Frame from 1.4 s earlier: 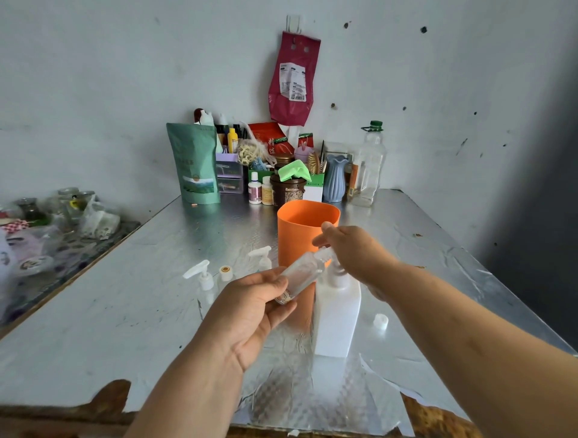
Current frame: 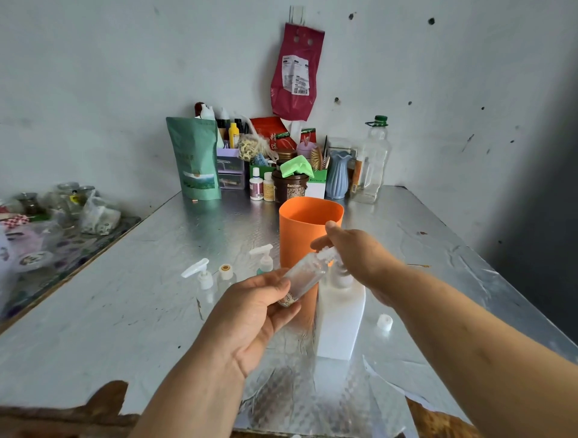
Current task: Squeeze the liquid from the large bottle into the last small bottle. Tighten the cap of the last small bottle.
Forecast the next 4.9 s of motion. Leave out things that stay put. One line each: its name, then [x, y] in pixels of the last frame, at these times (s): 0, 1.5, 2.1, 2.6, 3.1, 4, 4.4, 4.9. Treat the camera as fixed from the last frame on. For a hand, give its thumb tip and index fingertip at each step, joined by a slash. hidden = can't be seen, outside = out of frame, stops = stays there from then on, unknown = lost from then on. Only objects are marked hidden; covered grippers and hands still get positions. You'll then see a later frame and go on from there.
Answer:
small frosted bottle: [301, 277] [301, 283] [302, 277] [303, 282] [304, 276] [310, 286] [305, 284] [305, 286]
left hand: [292, 286]/[298, 275] [292, 290]/[301, 282] [292, 284]/[298, 275] [294, 292]/[303, 281] [293, 284]/[302, 275] [323, 308]/[319, 291] [317, 305]/[315, 289] [320, 306]/[318, 294]
right hand: [331, 219]/[308, 245] [331, 228]/[310, 251] [330, 221]/[309, 245] [330, 229]/[311, 250] [331, 222]/[310, 245] [332, 217]/[311, 245] [332, 217]/[311, 246] [349, 199]/[313, 243]

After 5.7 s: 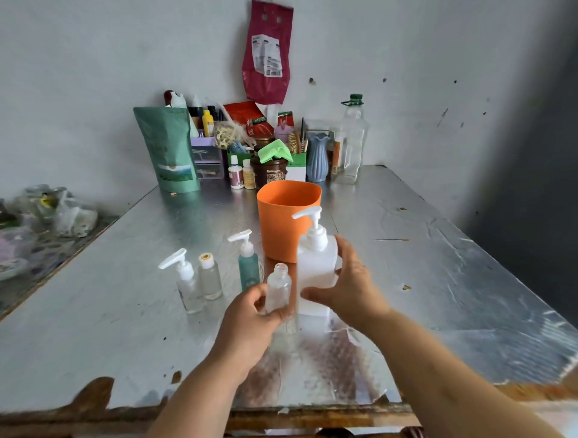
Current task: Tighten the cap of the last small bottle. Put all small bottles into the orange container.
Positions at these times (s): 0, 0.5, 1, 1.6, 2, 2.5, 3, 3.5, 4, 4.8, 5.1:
small frosted bottle: [278, 291] [273, 301] [279, 307] [282, 311] [281, 311] [280, 311] [282, 312] [282, 313] [281, 314] [265, 298] [265, 303]
white screw cap: [367, 295] [370, 295] [319, 307] [281, 289] [279, 287] [278, 288] [280, 287] [278, 286] [277, 286] [264, 278] [263, 279]
large white pump bottle: [316, 271] [301, 254] [301, 254] [301, 254] [301, 254] [301, 254] [301, 254] [301, 254] [301, 254] [301, 254] [311, 271]
left hand: [293, 303]/[282, 285] [289, 313]/[277, 309] [291, 319]/[284, 317] [291, 320]/[275, 326] [290, 316]/[274, 322] [290, 314]/[274, 319] [292, 316]/[278, 312] [292, 316]/[276, 313] [290, 318]/[272, 324] [272, 300]/[249, 275] [253, 254]/[255, 249]
right hand: [298, 296]/[331, 236] [371, 300]/[360, 280] [314, 309]/[318, 306] [282, 284]/[262, 277] [273, 285]/[274, 276] [272, 291]/[269, 276] [265, 290]/[279, 280] [264, 286]/[278, 279] [270, 287]/[277, 278] [316, 249]/[340, 225] [310, 230]/[324, 214]

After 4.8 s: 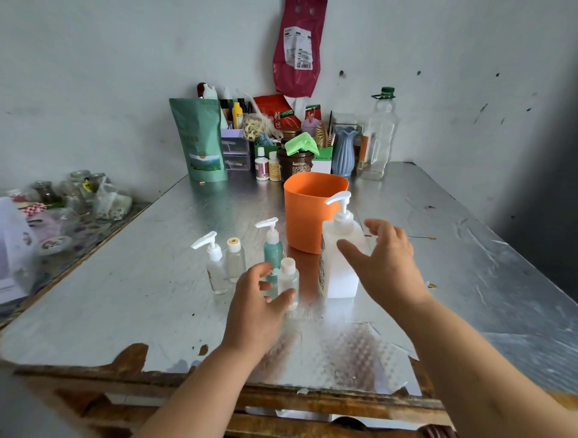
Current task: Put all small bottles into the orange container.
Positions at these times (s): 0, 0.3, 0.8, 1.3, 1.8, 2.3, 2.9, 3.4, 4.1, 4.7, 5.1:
large white pump bottle: [340, 256] [340, 256] [351, 256] [395, 154] [335, 190] [312, 206] [304, 172] [310, 188] [317, 207] stops
orange container: [312, 212] [312, 212] [318, 212] [332, 228] [328, 237] [322, 238] stops
small teal pump bottle: [273, 253] [273, 253] [273, 253] [273, 253] [273, 253] [273, 253] [273, 253] [265, 206] [344, 171] [330, 196] [332, 187]
left hand: [295, 286]/[273, 262] [280, 239]/[283, 235] [304, 202]/[304, 181] [325, 212]/[319, 210] [304, 203]/[307, 187] [287, 197]/[283, 186] [246, 184]/[250, 178] [255, 177]/[262, 169] [318, 204]/[315, 191] [319, 210]/[315, 198] [291, 195]/[296, 175]
right hand: [341, 239]/[367, 217] [337, 220]/[351, 206] [355, 222]/[365, 217] [415, 110]/[430, 98] [334, 160]/[345, 153] [306, 201]/[319, 194] [266, 209]/[261, 199] [297, 191]/[283, 182] [358, 157]/[363, 158] [330, 197]/[342, 194] [341, 182]/[350, 180]

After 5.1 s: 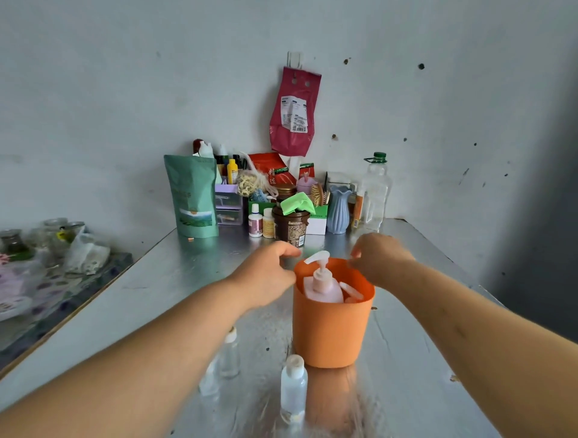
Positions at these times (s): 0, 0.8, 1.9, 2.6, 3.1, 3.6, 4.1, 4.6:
small clear pump bottle: [210, 379] [189, 390] [408, 258] [404, 257] [364, 286] [355, 290] [349, 289] [349, 289]
left hand: [296, 273]/[300, 249] [205, 269]/[219, 254] [357, 272]/[352, 265] [389, 296]/[392, 291] unknown
right hand: [349, 257]/[356, 253] [215, 338]/[198, 325] [416, 221]/[414, 233] [410, 228]/[407, 232] [363, 280]/[357, 267] [355, 283]/[358, 266] [353, 286]/[352, 266] [266, 294]/[263, 290]

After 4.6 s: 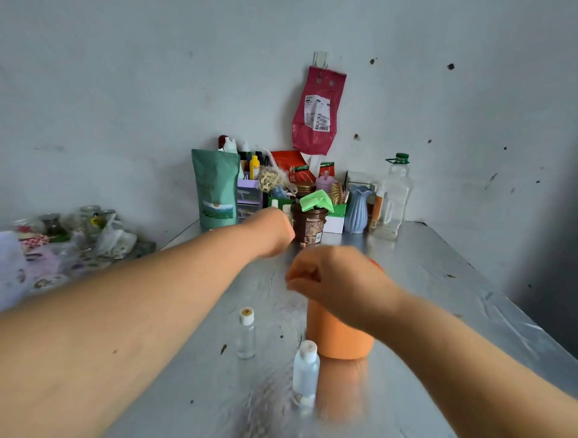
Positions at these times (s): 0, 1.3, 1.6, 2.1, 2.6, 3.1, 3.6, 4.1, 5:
small frosted bottle: [305, 378] [371, 294] [369, 294] [369, 294] [369, 294] [369, 294] hidden hidden hidden
white screw cap: [308, 349] [374, 288] [373, 288] [373, 288] [373, 288] [373, 288] hidden hidden hidden
small clear bottle with gold-topped cap: [246, 334] [246, 334] [246, 334] [253, 346] [255, 349] [286, 318] [446, 250] [390, 258] [369, 273]
left hand: [285, 231]/[288, 237] [271, 255]/[279, 262] [249, 265]/[262, 274] [247, 269]/[254, 278] [261, 278]/[275, 276] [294, 343]/[291, 316] [379, 275]/[388, 267] [375, 283]/[383, 280] [374, 295]/[388, 282]
right hand: [286, 279]/[283, 275] [364, 261]/[364, 258] [255, 316]/[244, 298] [267, 339]/[252, 326] [256, 365]/[271, 328] [281, 310]/[283, 307] [466, 225]/[462, 225] [392, 238]/[395, 240] [372, 260]/[371, 259]

